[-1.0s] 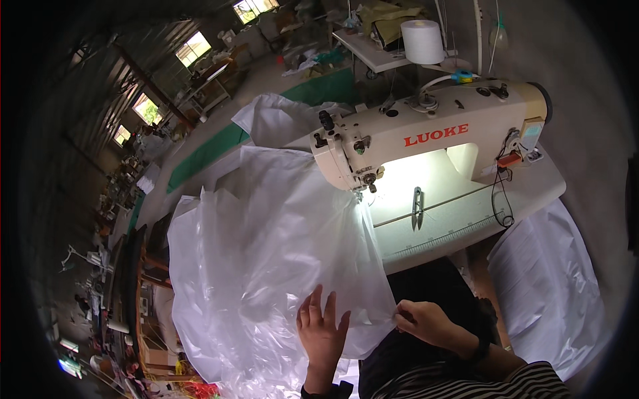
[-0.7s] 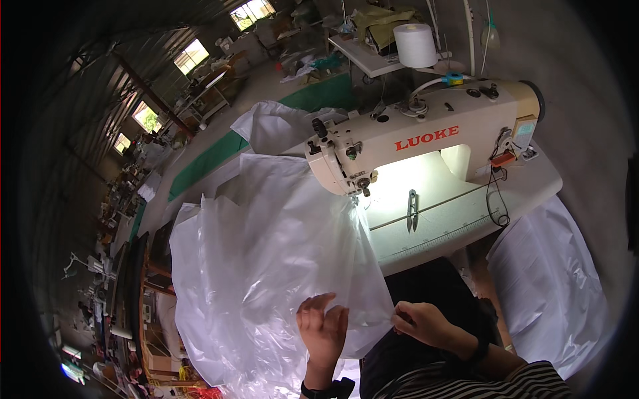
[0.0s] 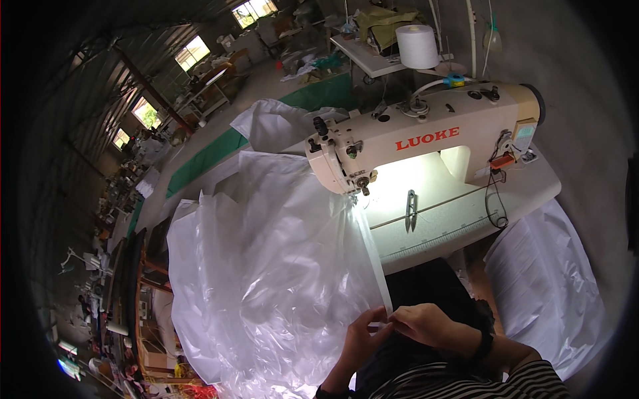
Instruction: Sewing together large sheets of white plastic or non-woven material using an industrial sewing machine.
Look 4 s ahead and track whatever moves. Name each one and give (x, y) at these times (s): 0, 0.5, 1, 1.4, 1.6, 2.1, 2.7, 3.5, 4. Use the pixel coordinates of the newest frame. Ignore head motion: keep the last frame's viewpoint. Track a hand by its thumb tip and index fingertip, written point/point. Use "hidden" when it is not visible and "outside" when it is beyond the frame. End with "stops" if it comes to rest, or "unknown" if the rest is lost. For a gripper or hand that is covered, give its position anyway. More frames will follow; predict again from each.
large white plastic sheet: (278, 267) (276, 266) (280, 269) (279, 269) (279, 269) (269, 262) (264, 251) (253, 260) (252, 268)
metal thread snips: (411, 210) (411, 210) (411, 210) (411, 210) (411, 210) (411, 210) (411, 210) (386, 221) (377, 212)
left hand: (389, 324)/(387, 312) (387, 326)/(394, 316) (392, 332)/(397, 316) (390, 326)/(387, 318) (391, 329)/(391, 321) (367, 314)/(372, 307) (347, 251)/(348, 248) (311, 269)/(311, 259) (322, 289)/(324, 277)
right hand: (395, 325)/(396, 319) (393, 288)/(384, 281) (397, 294)/(388, 285) (396, 291)/(387, 285) (395, 294)/(385, 288) (381, 292)/(379, 288) (361, 242)/(354, 233) (389, 227)/(393, 222) (386, 225)/(385, 212)

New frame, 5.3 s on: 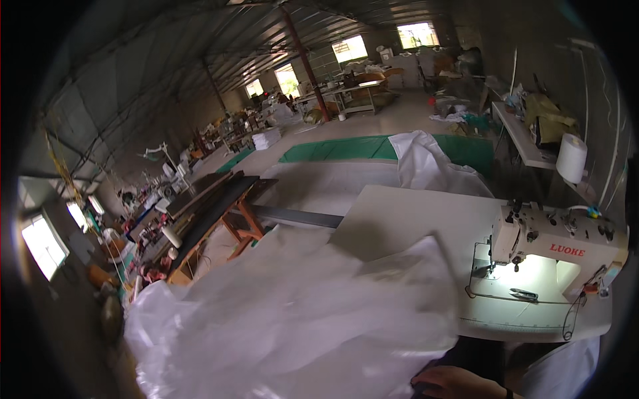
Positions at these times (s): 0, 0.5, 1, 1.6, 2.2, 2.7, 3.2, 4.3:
large white plastic sheet: (295, 324) (220, 290) (232, 355) (277, 386) (297, 374) (307, 378) (340, 319) (354, 324)
left hand: (319, 336)/(325, 329) (259, 250)/(264, 243) (257, 385)/(262, 380) outside/(263, 396) outside/(374, 386) outside (279, 359)/(271, 350) (330, 393)/(326, 385)
right hand: (430, 390)/(422, 381) (414, 396)/(406, 391) (443, 383)/(437, 379) (423, 379)/(418, 373) (404, 339)/(396, 326) (394, 331)/(372, 330) (416, 173)/(413, 173) (418, 78)/(416, 85)

